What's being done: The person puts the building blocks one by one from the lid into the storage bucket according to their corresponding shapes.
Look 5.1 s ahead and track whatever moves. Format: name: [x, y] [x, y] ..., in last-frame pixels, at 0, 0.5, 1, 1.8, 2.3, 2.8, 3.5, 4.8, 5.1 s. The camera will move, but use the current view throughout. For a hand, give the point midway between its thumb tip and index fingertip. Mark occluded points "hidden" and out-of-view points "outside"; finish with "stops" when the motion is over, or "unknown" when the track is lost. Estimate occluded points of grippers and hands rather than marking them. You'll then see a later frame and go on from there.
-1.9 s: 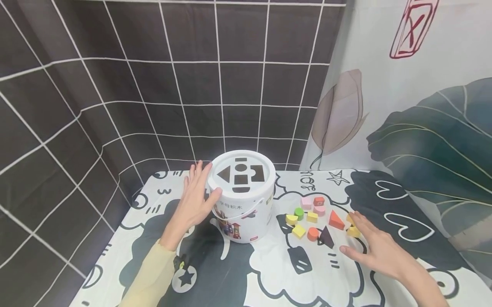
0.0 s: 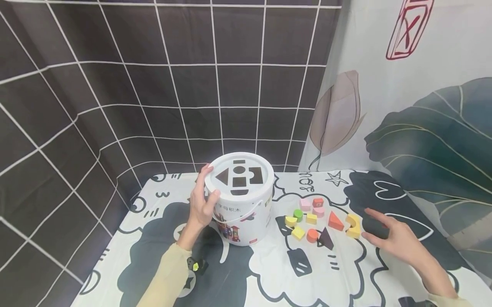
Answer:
yellow arch block: [354, 226] [354, 226] [354, 226] [354, 226] [354, 227] [355, 226] [356, 213] [317, 174] [306, 169]
right hand: [370, 225] [369, 224] [364, 225] [361, 227] [360, 227] [362, 226] [364, 215] [325, 174] [314, 168]

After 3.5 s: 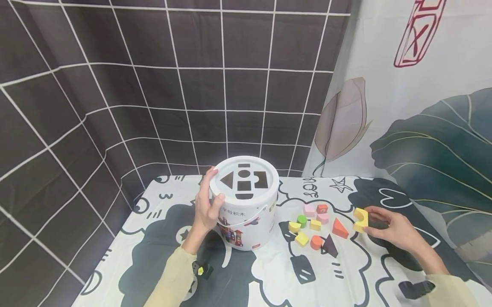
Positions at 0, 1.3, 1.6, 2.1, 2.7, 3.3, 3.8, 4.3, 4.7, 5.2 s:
yellow arch block: [361, 220] [324, 179] [312, 174] [294, 168] [275, 168] [266, 173] [263, 174] [262, 175] [261, 179] hidden
right hand: [369, 222] [331, 180] [319, 173] [302, 168] [283, 167] [273, 170] [271, 172] [269, 173] [283, 168] [304, 171]

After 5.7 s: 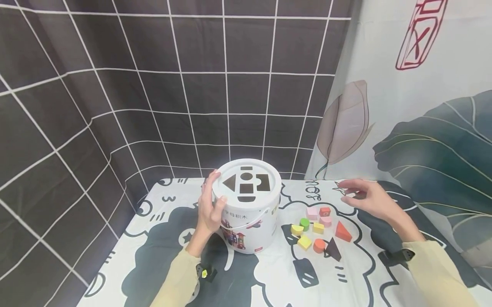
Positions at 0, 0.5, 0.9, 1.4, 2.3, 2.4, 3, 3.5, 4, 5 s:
orange triangular block: [343, 232] [343, 232] [343, 232] [343, 232] [343, 233] [343, 233] [343, 233] [343, 226] [342, 217] [321, 187]
right hand: [345, 193] [351, 212] [354, 224] [353, 230] [347, 232] [347, 233] [347, 233] [349, 227] [346, 217] [328, 186]

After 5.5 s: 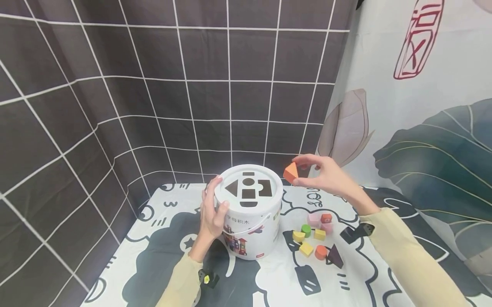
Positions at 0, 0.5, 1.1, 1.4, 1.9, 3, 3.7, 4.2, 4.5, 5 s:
orange triangular block: [291, 172] [270, 170] [250, 171] [243, 176] [233, 180] hidden hidden hidden hidden hidden
right hand: [298, 173] [277, 171] [256, 172] [248, 177] [239, 180] [288, 170] [328, 196] [341, 225] [348, 239] [346, 249]

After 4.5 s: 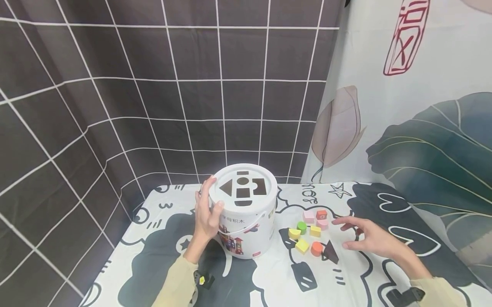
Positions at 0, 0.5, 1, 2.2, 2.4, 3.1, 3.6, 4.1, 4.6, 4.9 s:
dark purple triangular block: [331, 252] [331, 252] [331, 252] [330, 250] [330, 250] [330, 250] [329, 252] [332, 237] [331, 222] [329, 215]
right hand: [342, 235] [341, 245] [339, 246] [336, 250] [336, 249] [335, 250] [336, 251] [339, 238] [338, 221] [337, 214]

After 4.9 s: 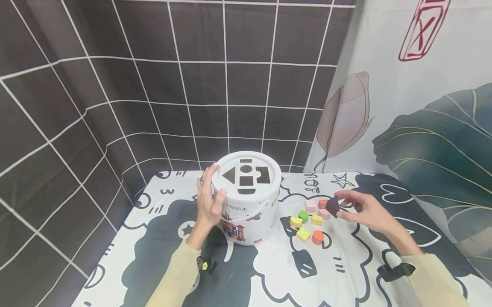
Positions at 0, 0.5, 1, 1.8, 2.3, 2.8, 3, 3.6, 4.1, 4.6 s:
dark purple triangular block: [333, 206] [324, 196] [314, 185] [290, 168] [264, 164] [252, 161] [246, 162] [234, 166] [230, 169] hidden
right hand: [340, 206] [332, 196] [321, 185] [297, 168] [271, 164] [259, 160] [253, 161] [241, 166] [236, 169] [248, 162]

